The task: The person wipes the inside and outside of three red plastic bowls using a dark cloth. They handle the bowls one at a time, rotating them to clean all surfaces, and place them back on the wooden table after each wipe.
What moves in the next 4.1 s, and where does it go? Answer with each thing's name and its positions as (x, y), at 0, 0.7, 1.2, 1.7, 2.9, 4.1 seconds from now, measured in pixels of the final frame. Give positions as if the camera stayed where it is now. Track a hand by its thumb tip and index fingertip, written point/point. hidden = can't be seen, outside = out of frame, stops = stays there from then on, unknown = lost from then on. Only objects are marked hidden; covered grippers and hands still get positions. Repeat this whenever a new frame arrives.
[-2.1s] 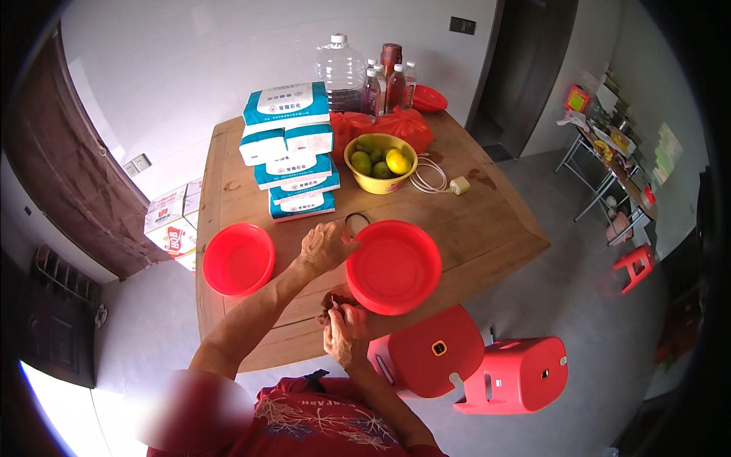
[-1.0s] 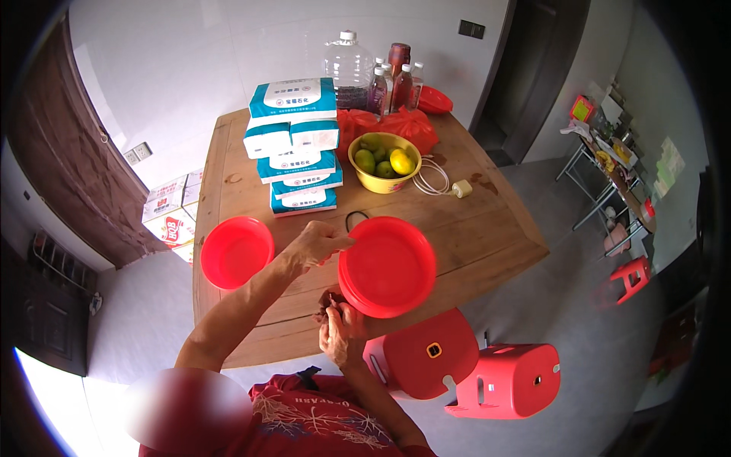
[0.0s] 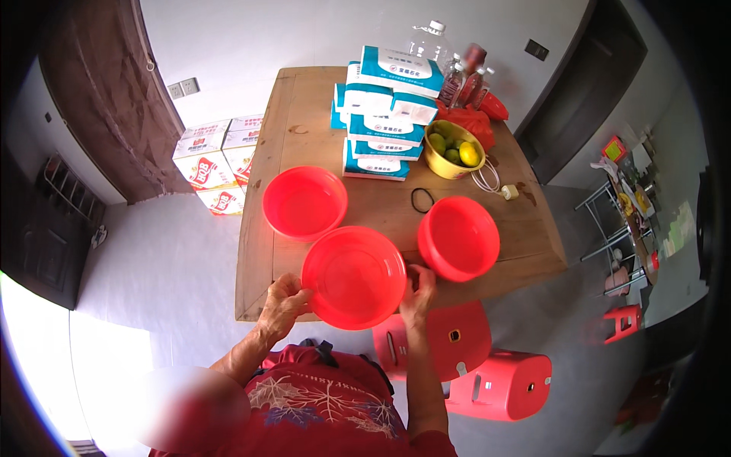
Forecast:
dark brown cloth: (411, 278) (370, 280) (365, 260) (338, 269) (336, 300) (355, 304)
left hand: (310, 289)/(303, 289) (323, 269)/(329, 255) (327, 263)/(335, 252) (318, 263)/(329, 251) (316, 271)/(323, 256) (324, 267)/(328, 247)
right hand: (402, 275)/(412, 267) (358, 301)/(358, 286) (363, 281)/(361, 261) (341, 294)/(330, 271) (343, 311)/(334, 297) (353, 320)/(347, 308)

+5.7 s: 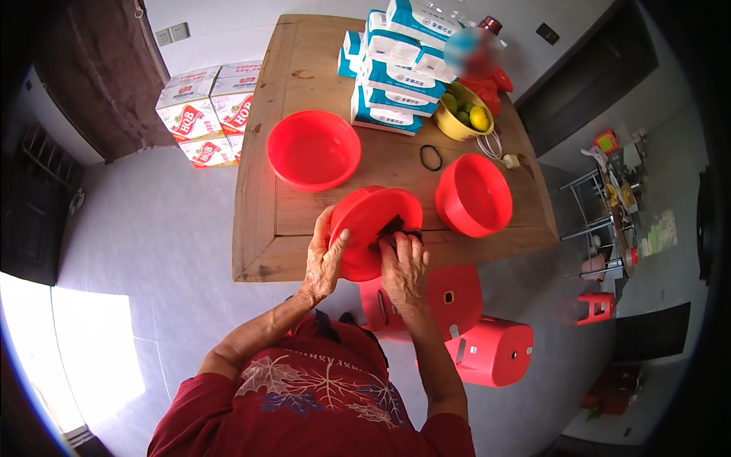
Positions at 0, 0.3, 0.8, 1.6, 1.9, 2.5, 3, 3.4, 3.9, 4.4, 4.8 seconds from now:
red plastic bowl: (375, 232) (376, 229) (374, 222) (374, 236) (374, 241) (374, 250) (375, 252) (373, 248) (373, 244) (374, 241) (382, 239)
dark brown cloth: (395, 231) (350, 257) (362, 257) (387, 239) (376, 262) (387, 206) (384, 200) (390, 208) (392, 237) (350, 269) (397, 270)
left hand: (348, 231)/(338, 206) (343, 229)/(336, 206) (366, 246)/(333, 197) (346, 241)/(340, 207) (345, 238)/(342, 209) (348, 242)/(349, 213) (347, 244)/(351, 214) (346, 243)/(347, 214) (345, 238)/(344, 213) (339, 232)/(341, 213) (357, 240)/(347, 212)
right hand: (384, 257)/(383, 241) (339, 278)/(342, 257) (351, 272)/(353, 258) (385, 263)/(379, 247) (382, 275)/(371, 263) (388, 219)/(383, 204) (383, 211)/(384, 194) (392, 218)/(387, 203) (390, 245)/(395, 233) (348, 278)/(344, 263) (390, 286)/(389, 285)

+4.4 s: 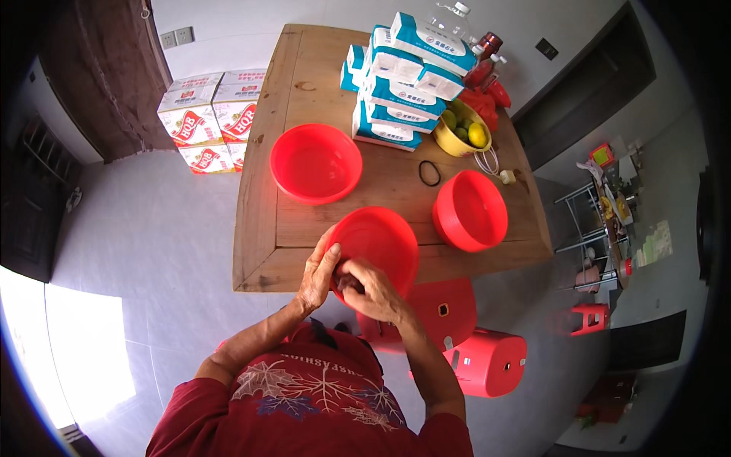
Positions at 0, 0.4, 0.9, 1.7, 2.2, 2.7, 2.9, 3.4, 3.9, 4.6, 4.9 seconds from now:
red plastic bowl: (372, 254) (381, 253) (389, 255) (376, 242) (364, 229) (357, 248) (348, 243) (352, 249) (349, 256) (364, 262) (365, 254)
dark brown cloth: (348, 281) (395, 283) (413, 287) (399, 196) (343, 256) (391, 203) (361, 231) (394, 234) (378, 227) (402, 223) (347, 233)
left hand: (339, 245)/(341, 225) (356, 253)/(347, 225) (388, 305)/(389, 280) (369, 277)/(377, 257) (357, 298)/(362, 291) (352, 298)/(359, 287) (337, 282)/(346, 268) (340, 269)/(345, 246) (346, 292)/(348, 266) (352, 307)/(356, 285) (352, 306)/(356, 284)
right hand: (347, 290)/(343, 275) (388, 298)/(387, 297) (417, 292)/(418, 281) (396, 207)/(396, 196) (347, 285)/(345, 272) (384, 221)/(386, 203) (360, 260)/(360, 238) (386, 260)/(391, 238) (371, 254)/(372, 235) (404, 224)/(397, 219) (357, 270)/(347, 251)

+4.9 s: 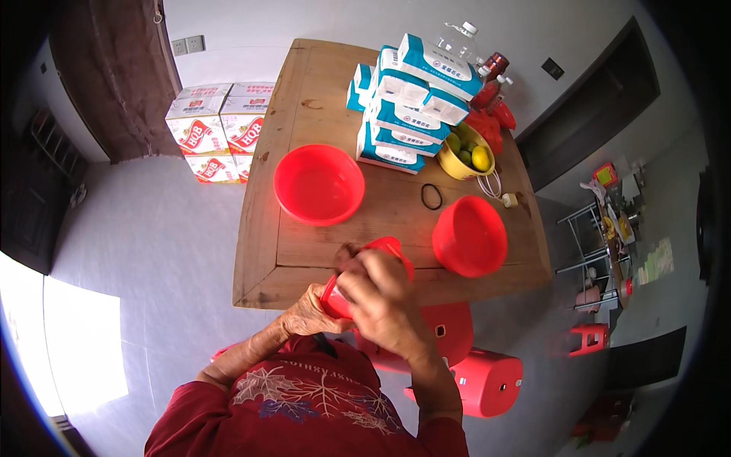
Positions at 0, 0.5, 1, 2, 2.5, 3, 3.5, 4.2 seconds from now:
red plastic bowl: (365, 278) (371, 290) (362, 297) (370, 268) (341, 267) (365, 263) (356, 272) hidden
dark brown cloth: (348, 258) (409, 250) (375, 262) (318, 265) (389, 257) (376, 240) (385, 237) (408, 274)
left hand: (350, 327)/(355, 306) (352, 332)/(360, 317) (358, 326)/(365, 293) (337, 321)/(338, 300) (331, 311)/(332, 272) (337, 273)/(350, 256) (314, 262)/(344, 248) unknown
right hand: (356, 293)/(347, 275) (414, 259)/(407, 254) (381, 282)/(375, 273) (328, 298)/(324, 281) (392, 248)/(383, 240) (364, 281)/(373, 254) (385, 253)/(390, 229) (405, 290)/(409, 264)

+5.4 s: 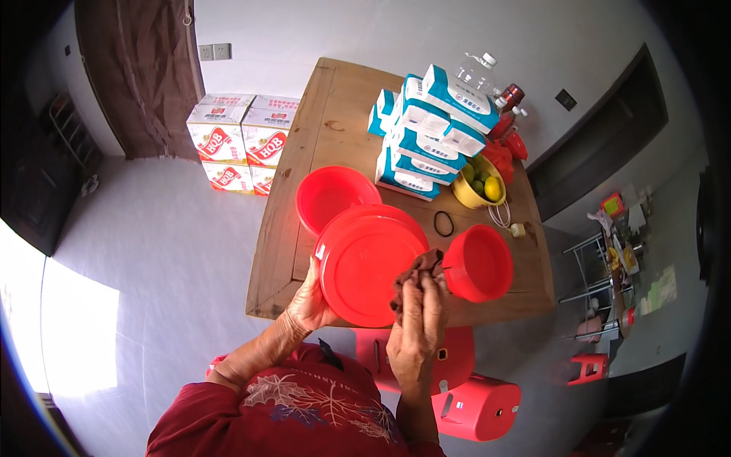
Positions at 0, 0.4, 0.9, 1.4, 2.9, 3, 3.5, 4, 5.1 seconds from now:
red plastic bowl: (371, 265) (385, 275) (384, 300) (376, 318) (376, 314) (372, 324) (368, 311) (371, 268) (384, 272)
dark brown cloth: (419, 273) (343, 271) (414, 265) (407, 279) (427, 283) (406, 293) (426, 290) (407, 302) (368, 279)
left hand: (311, 256)/(356, 252) (330, 271)/(361, 269) (358, 303)/(375, 299) (358, 326)/(360, 331) (349, 353)/(351, 330) (353, 359)/(357, 336) (331, 334)/(346, 294) (335, 263)/(350, 249) (343, 258)/(372, 256)
right hand: (406, 306)/(409, 281) (350, 312)/(343, 287) (413, 281)/(412, 269) (416, 287)/(412, 280) (433, 280)/(427, 270) (410, 296)/(407, 284) (430, 287)/(420, 272) (390, 311)/(411, 292) (351, 320)/(351, 303)

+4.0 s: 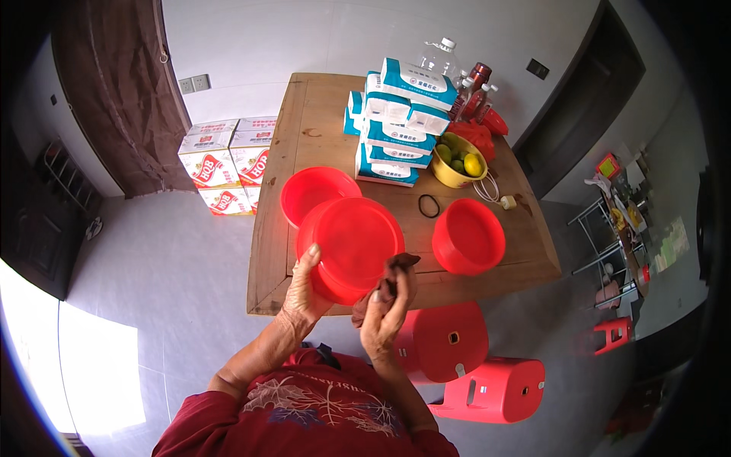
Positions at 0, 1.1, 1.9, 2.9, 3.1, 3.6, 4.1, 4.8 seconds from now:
red plastic bowl: (351, 250) (363, 252) (383, 269) (378, 264) (357, 200) (318, 197) stops
dark brown cloth: (391, 278) (349, 261) (438, 275) (416, 291) (383, 299) (413, 274) (412, 272) (405, 279)
left hand: (315, 249)/(331, 238) (324, 245)/(351, 241) (331, 257)/(353, 250) (349, 289)/(355, 286) (353, 254)/(355, 241) (329, 234)/(328, 225) (395, 250)/(405, 233) (435, 263)/(446, 253)
right hand: (376, 289)/(393, 267) (340, 302)/(336, 286) (438, 280)/(434, 268) (418, 271)/(410, 264) (390, 289)/(388, 282) (420, 276)/(423, 265) (410, 278)/(414, 267) (401, 280)/(411, 273)

